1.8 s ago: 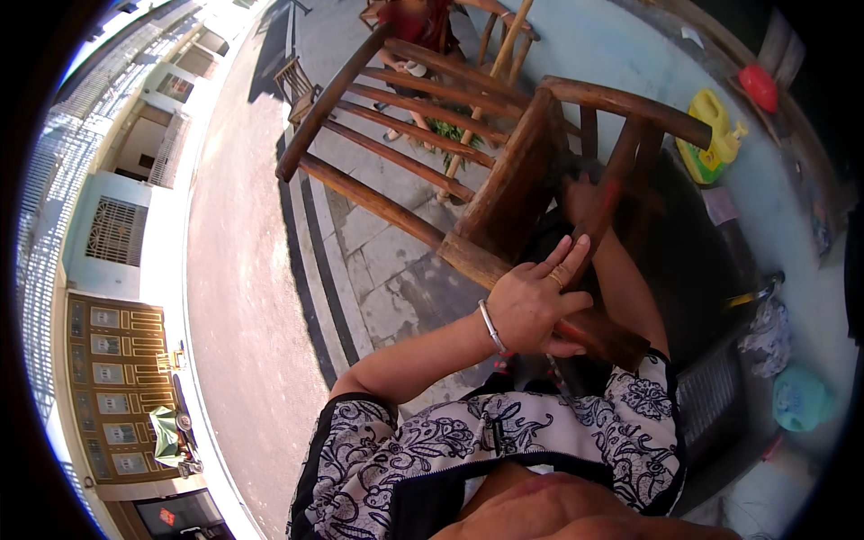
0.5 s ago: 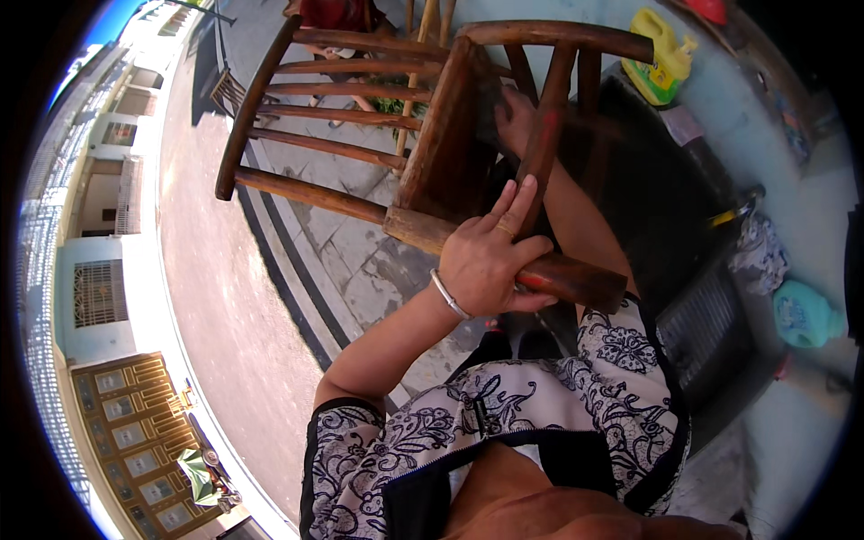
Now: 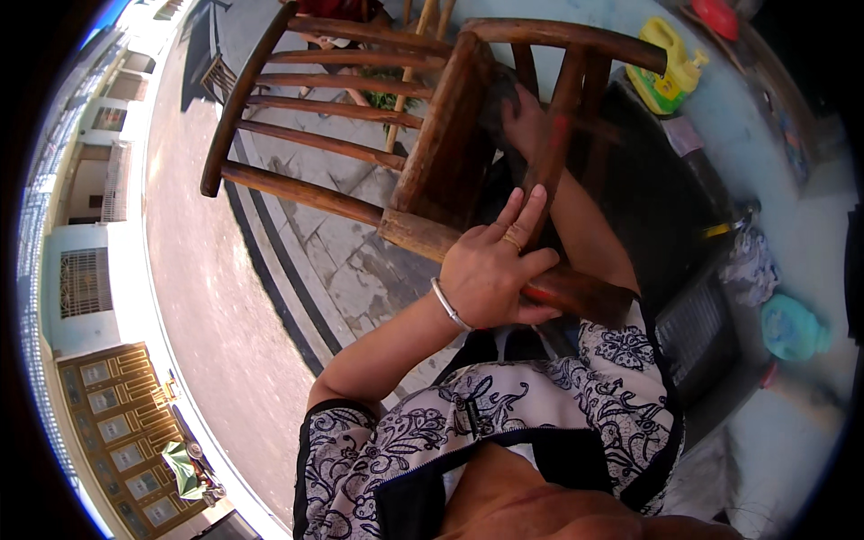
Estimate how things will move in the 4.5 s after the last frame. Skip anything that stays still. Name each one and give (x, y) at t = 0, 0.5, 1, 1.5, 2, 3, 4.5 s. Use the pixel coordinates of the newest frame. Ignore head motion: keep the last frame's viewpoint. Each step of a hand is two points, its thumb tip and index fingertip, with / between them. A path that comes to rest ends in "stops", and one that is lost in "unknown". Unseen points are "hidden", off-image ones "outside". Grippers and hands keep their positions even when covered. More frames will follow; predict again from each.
brown wooden slat-back chair: (439, 132) (438, 131) (441, 132) (442, 137) (467, 138) (496, 146) (481, 136)
dark grey cleaning cloth: (501, 103) (505, 113) (488, 149) (491, 204) (468, 199) (526, 211) (550, 158)
left hand: (545, 304)/(548, 260) (538, 305)/(541, 260) (536, 314)/(534, 267) (529, 315)/(533, 270) (536, 315)/(530, 263) (542, 309)/(524, 249) (551, 311)/(539, 260)
right hand: (508, 98)/(519, 83) (511, 118)/(517, 102) (494, 156)/(492, 132) (499, 225)/(494, 203) (474, 230)/(465, 212) (527, 198)/(518, 184) (555, 159)/(550, 146)

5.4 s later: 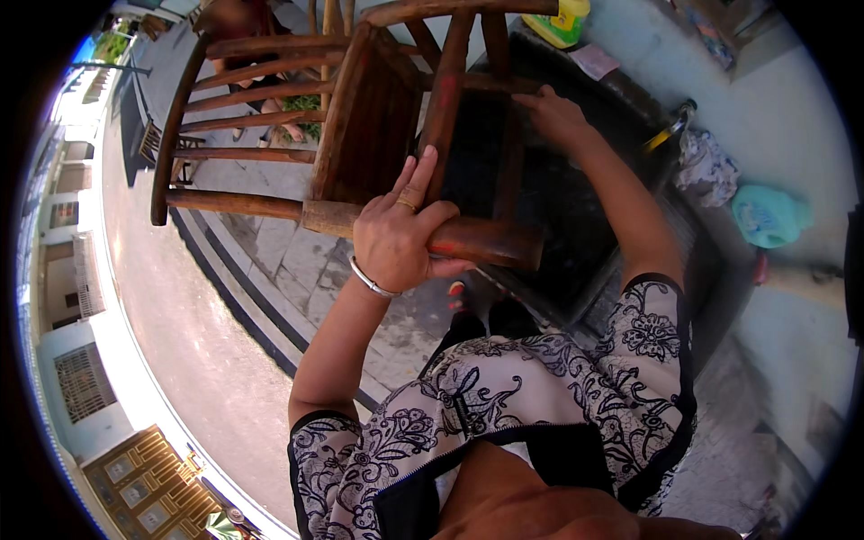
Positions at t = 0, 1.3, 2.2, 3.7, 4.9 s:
brown wooden slat-back chair: (351, 119) (338, 125) (359, 122) (346, 144) (350, 117)
dark grey cleaning cloth: (532, 111) (550, 147) (543, 208) (543, 279) (652, 288)
left hand: (481, 261)/(446, 211) (484, 250)/(455, 206) (462, 236)/(425, 187) (477, 222)/(451, 184) (494, 225)/(468, 184)
right hand: (541, 114)/(522, 98) (564, 127)/(559, 111) (513, 196)/(505, 174) (555, 228)/(538, 226) (621, 227)/(633, 212)

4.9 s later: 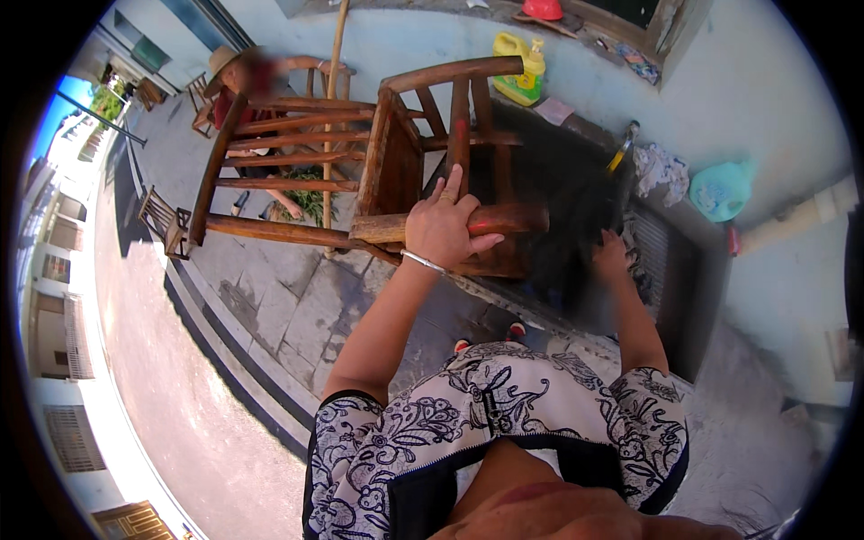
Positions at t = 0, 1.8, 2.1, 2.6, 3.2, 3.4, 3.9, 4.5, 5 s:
brown wooden slat-back chair: (381, 159) (388, 153) (388, 149) (398, 145) (374, 162) (382, 158) (372, 167) (379, 177) (376, 168)
dark grey cleaning cloth: (632, 263) (581, 303) stops
left hand: (497, 236)/(473, 208) (495, 241)/(469, 212) (490, 248)/(465, 218) (502, 245)/(468, 215) (497, 234)/(472, 205) (498, 233)/(474, 204) (498, 239)/(471, 210) (508, 230)/(486, 193) (509, 232)/(482, 196)
right hand: (599, 247)/(607, 231) (515, 211)/(509, 186) (516, 167)/(507, 141) (548, 202)/(543, 187) (513, 132)/(507, 120) (486, 106)/(480, 110) (479, 111)/(474, 118) (497, 222)/(490, 198) (510, 251)/(507, 206)

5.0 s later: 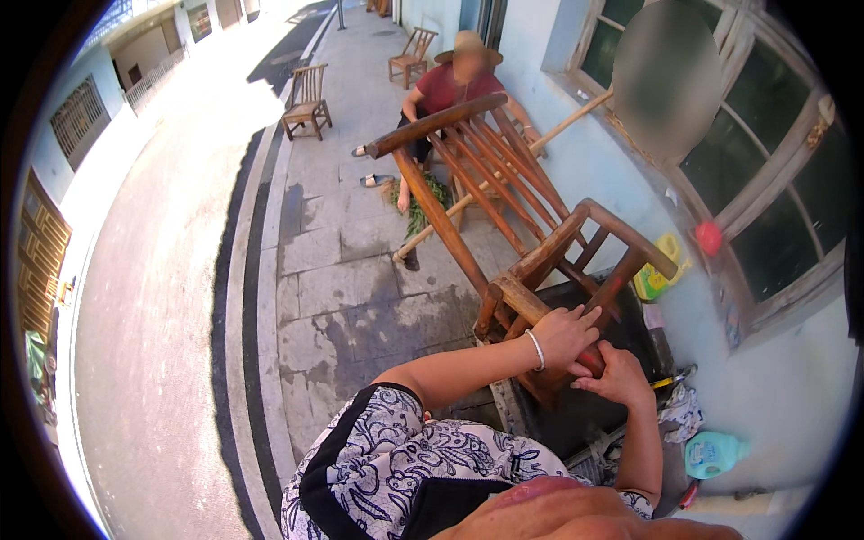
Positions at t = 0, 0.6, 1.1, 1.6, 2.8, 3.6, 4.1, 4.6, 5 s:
left hand: (582, 374)/(587, 336) (584, 375)/(589, 339) (588, 376)/(593, 337) (590, 373)/(595, 340) (441, 360)/(448, 328) (431, 232)/(422, 214) (443, 212)/(450, 214) (448, 231)/(462, 234) (489, 280)/(494, 281)
right hand: (577, 387)/(597, 356) (579, 388)/(600, 359) (589, 375)/(605, 357) (591, 374)/(606, 359) (589, 373)/(605, 361) (594, 377)/(612, 366) (591, 375)/(608, 365) (594, 376)/(610, 365) (598, 378)/(614, 368)

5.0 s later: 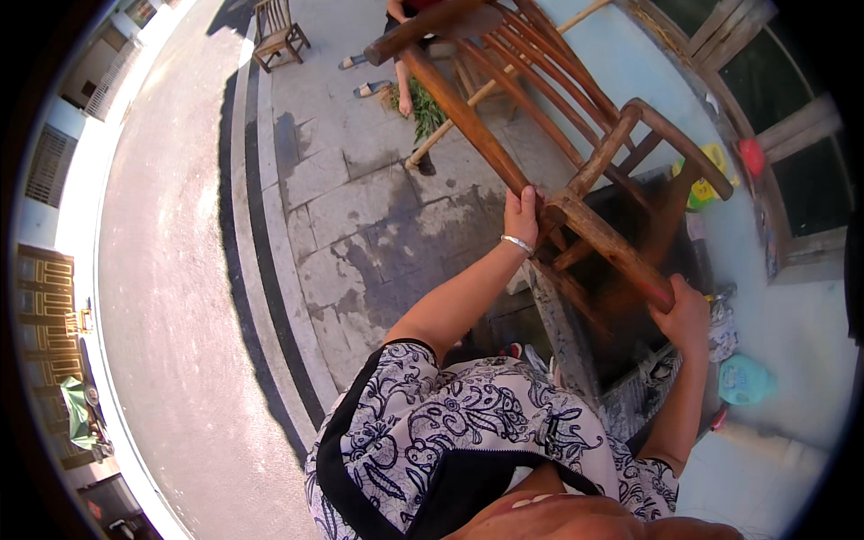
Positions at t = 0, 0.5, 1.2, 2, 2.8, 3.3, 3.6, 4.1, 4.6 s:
brown wooden slat-back chair: (591, 169) (586, 180) (580, 185) (594, 195) (614, 196) (604, 196) (588, 173) (596, 192) (603, 192)
left hand: (525, 186)/(530, 186) (450, 108)/(465, 106) (411, 90)/(424, 90) (395, 155)/(408, 161) (502, 227)/(491, 229) (550, 315)/(535, 296) (536, 313)/(521, 303) (541, 295)/(530, 287) (601, 312)/(595, 269)
right hand: (655, 302)/(672, 291) (657, 303)/(673, 291) (661, 294)/(676, 283) (699, 258)/(701, 236) (702, 191)/(705, 179) (671, 196)/(686, 171) (648, 197)/(668, 190) (628, 192)/(653, 185) (635, 163)/(644, 163)

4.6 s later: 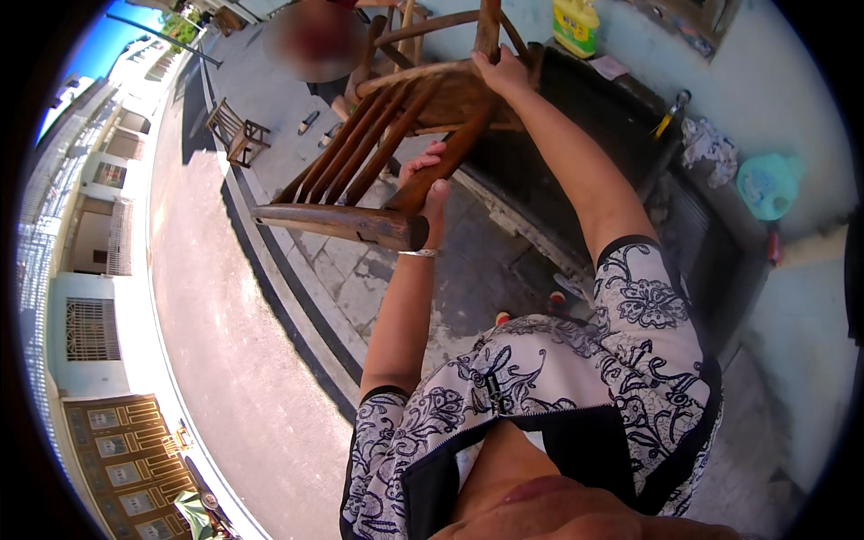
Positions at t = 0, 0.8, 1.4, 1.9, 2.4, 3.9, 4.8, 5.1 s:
brown wooden slat-back chair: (432, 94) (430, 87) (463, 74) (460, 78) (436, 76) (461, 67) (463, 70) (465, 74)
steel wool scourer: hidden hidden hidden hidden hidden (484, 118) (439, 159) (470, 111)
left hand: (451, 183)/(432, 154) (419, 221)/(392, 173) (413, 215)/(382, 179) (400, 208)/(375, 184) (433, 206)/(408, 177) (435, 222)/(392, 181) (410, 222)/(395, 188) (435, 222)/(396, 185)
right hand: (476, 53)/(499, 48) (464, 53)/(480, 55) (589, 174)/(590, 163) (662, 255)/(674, 245) (699, 252)/(713, 241) (488, 116)/(487, 103) (439, 159)/(427, 147) (473, 101)/(467, 101)

